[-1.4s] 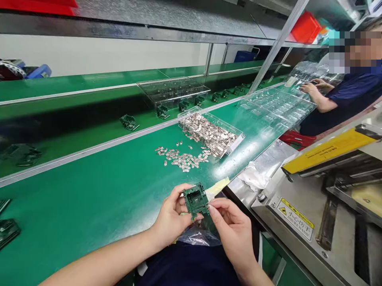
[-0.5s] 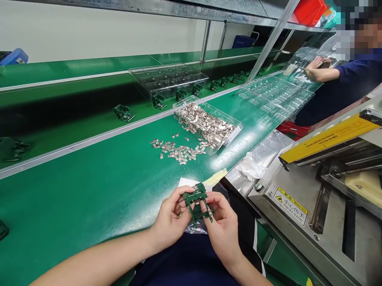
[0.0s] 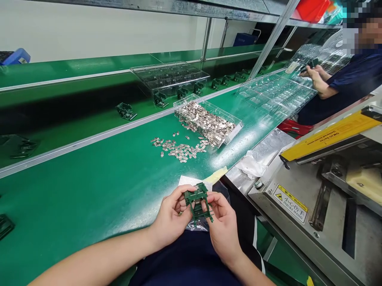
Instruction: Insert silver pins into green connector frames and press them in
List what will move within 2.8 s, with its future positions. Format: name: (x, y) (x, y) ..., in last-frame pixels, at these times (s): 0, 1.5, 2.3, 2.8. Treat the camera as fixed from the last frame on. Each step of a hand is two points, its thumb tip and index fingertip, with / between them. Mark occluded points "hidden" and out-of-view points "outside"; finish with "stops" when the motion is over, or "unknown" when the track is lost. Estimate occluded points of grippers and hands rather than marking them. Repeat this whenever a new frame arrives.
green connector frame: (198, 203) (208, 174) (215, 187) (220, 193)
left hand: (198, 207)/(195, 193) (204, 178)/(205, 166) (210, 189)/(210, 176) (215, 196)/(216, 183)
right hand: (203, 202)/(206, 203) (200, 198)/(198, 202) (218, 188)/(215, 188) (224, 201)/(234, 181)

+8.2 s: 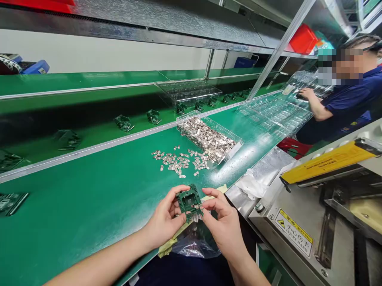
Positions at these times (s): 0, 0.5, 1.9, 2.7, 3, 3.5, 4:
green connector frame: (190, 203) (193, 210) (202, 194) (201, 195) (205, 208) (208, 213) (212, 217)
left hand: (193, 213)/(189, 190) (190, 211)/(194, 198) (197, 200)/(199, 187) (199, 197)/(198, 185) (200, 209)/(201, 196) (203, 215)/(203, 200) (205, 218)/(207, 204)
right hand: (200, 207)/(200, 211) (196, 209)/(197, 215) (198, 223)/(194, 227) (220, 223)/(218, 222) (210, 210)/(207, 209) (208, 215)/(212, 213) (215, 216)/(214, 214)

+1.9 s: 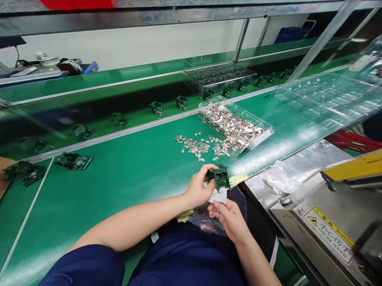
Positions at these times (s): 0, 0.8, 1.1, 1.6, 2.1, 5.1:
green connector frame: hidden hidden hidden hidden outside (156, 103)
green connector frame: (219, 177) (218, 177) (221, 188) (224, 193) (227, 197) hidden
left hand: (214, 182)/(217, 170) (216, 179)/(216, 168) (216, 188)/(218, 178) (219, 194)/(220, 180) (221, 197)/(223, 185) (163, 107)/(153, 102)
right hand: (213, 201)/(210, 205) (235, 205)/(233, 204) (227, 190)/(223, 189) (223, 194)/(228, 193) (230, 196)/(230, 194) (245, 177)/(244, 172)

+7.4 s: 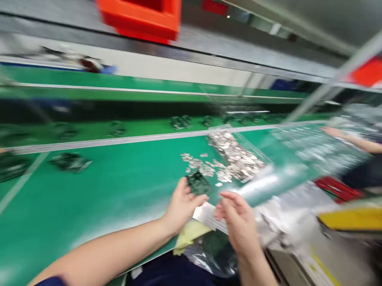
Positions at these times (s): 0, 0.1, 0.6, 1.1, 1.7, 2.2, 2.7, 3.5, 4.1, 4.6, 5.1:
green connector frame: (198, 184) (203, 187) (214, 204) (218, 217) (216, 222) (230, 208) (229, 210) (224, 208) (233, 227) outside hidden
left hand: (212, 198)/(196, 183) (212, 197)/(197, 184) (214, 214)/(211, 193) (214, 217)/(216, 204) (216, 221)/(217, 210) (226, 211)/(229, 199) (224, 214)/(228, 202) (224, 210)/(219, 198) (227, 227)/(226, 213) outside unknown

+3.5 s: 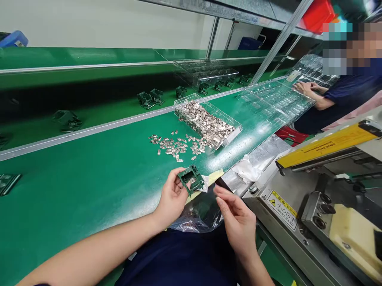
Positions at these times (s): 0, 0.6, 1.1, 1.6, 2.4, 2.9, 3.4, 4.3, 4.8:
green connector frame: (378, 245) (378, 245) (378, 245) (360, 229) (236, 210) (238, 207) (133, 102) (143, 104) (143, 104)
green connector frame: (192, 180) (200, 194) (295, 258) outside outside outside hidden hidden hidden
green connector frame: (67, 120) (67, 120) (67, 120) (67, 120) (67, 120) (67, 120) (67, 120) (107, 138) (122, 155)
left hand: (191, 181)/(186, 171) (195, 196)/(194, 183) (273, 248)/(286, 224) outside (253, 225)/(257, 205) (242, 218)/(252, 195) (136, 104)/(125, 96) (108, 137)/(99, 130) (126, 168)/(108, 138)
right hand: (216, 199)/(214, 198) (200, 192)/(200, 193) outside/(330, 257) outside outside unknown

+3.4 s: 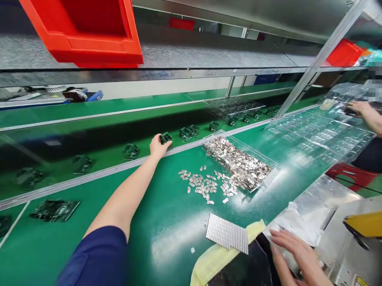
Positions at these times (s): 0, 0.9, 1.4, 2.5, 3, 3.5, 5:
green connector frame: (165, 139) (175, 140) stops
green connector frame: (131, 151) (145, 174) (152, 195) (220, 270) (217, 271) outside (261, 235)
left hand: (169, 143)/(161, 136) (146, 175)/(140, 167) (157, 208)/(146, 175) (209, 265)/(205, 239) (208, 260)/(205, 241) (220, 271)/(217, 248) (237, 226)/(237, 211)

